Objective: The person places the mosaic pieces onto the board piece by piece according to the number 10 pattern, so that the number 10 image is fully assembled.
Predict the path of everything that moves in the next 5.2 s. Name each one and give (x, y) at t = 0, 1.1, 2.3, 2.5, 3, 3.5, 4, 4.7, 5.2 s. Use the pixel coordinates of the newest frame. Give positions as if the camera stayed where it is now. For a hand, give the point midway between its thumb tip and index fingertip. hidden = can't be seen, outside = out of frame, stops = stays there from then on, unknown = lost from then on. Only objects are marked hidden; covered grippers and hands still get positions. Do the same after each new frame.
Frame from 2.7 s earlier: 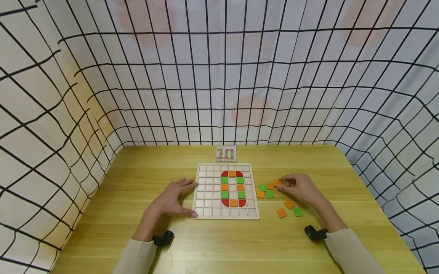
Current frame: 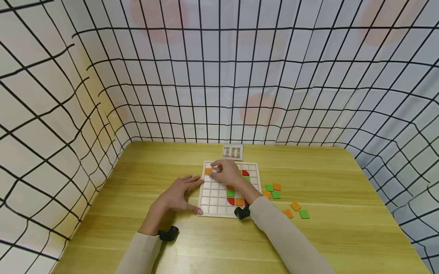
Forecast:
green square tile: (270, 187) (270, 187) (270, 185) (270, 184) (258, 178) (239, 174) (222, 174) (216, 172) (216, 172)
right hand: (214, 169) (271, 183) (275, 187) (274, 185) (262, 180) (242, 175) (226, 175) (220, 171) (223, 171)

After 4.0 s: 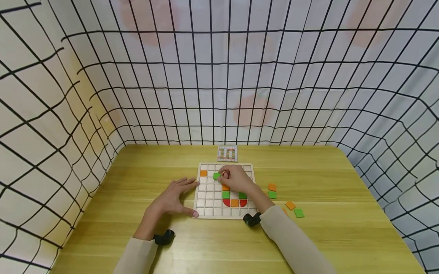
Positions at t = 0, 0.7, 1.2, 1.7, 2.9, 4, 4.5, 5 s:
orange square tile: (272, 187) (272, 187) (272, 187) (272, 187) (273, 186) (274, 184) (262, 179) (231, 175)
right hand: (221, 176) (215, 173) (218, 173) (237, 175) (279, 185) (279, 186) (266, 181) (236, 176)

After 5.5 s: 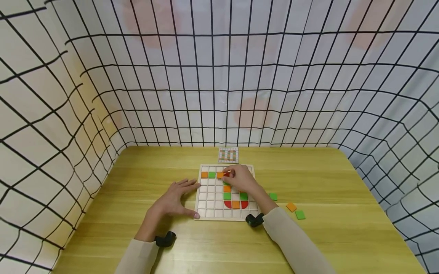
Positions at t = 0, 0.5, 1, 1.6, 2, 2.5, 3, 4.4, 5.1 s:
orange square tile: (220, 176) (214, 180) stops
green square tile: (273, 196) (273, 196) (273, 196) (273, 196) (273, 196) (273, 196) (273, 196) (269, 188) (234, 183)
right hand: (225, 176) (219, 180) (216, 181) (222, 180) (239, 179) (269, 189) (276, 196) (272, 189) (238, 184)

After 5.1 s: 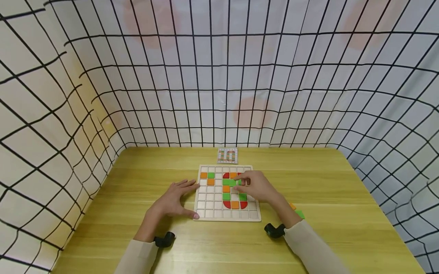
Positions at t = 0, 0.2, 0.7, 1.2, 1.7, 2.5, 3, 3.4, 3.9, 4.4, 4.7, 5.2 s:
green square tile: (233, 183) (224, 184) (211, 186) stops
orange square tile: (262, 196) (262, 196) (262, 196) (262, 196) (262, 196) (262, 196) (262, 196) (262, 196) (261, 195) (262, 194) (260, 191) (245, 188)
right hand: (237, 184) (227, 185) (214, 187) (214, 189) (217, 188) (251, 184) (268, 189) (268, 193) (266, 196) (266, 195) (264, 193) (250, 189)

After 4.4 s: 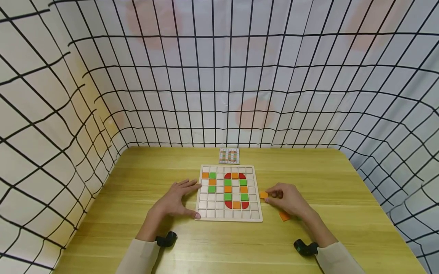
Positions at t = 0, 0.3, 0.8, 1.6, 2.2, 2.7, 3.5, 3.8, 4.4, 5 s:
orange square tile: (263, 195) (262, 191) (247, 189) (214, 195) (212, 196) stops
right hand: (268, 196) (266, 193) (252, 190) (218, 194) (216, 197) (221, 195) (260, 191) (276, 197) (298, 212) (302, 216)

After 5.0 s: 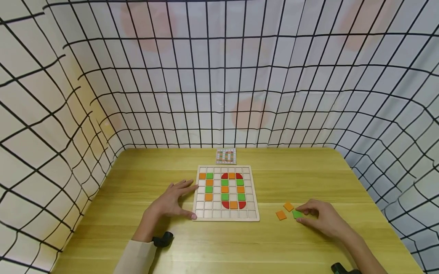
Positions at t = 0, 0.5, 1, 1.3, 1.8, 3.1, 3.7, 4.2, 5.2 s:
green square tile: (298, 214) (292, 207) (274, 199) (257, 196) (226, 198) (208, 205) stops
right hand: (298, 214) (293, 209) (275, 201) (259, 198) (228, 199) (211, 206) (225, 200) (251, 194) (288, 204)

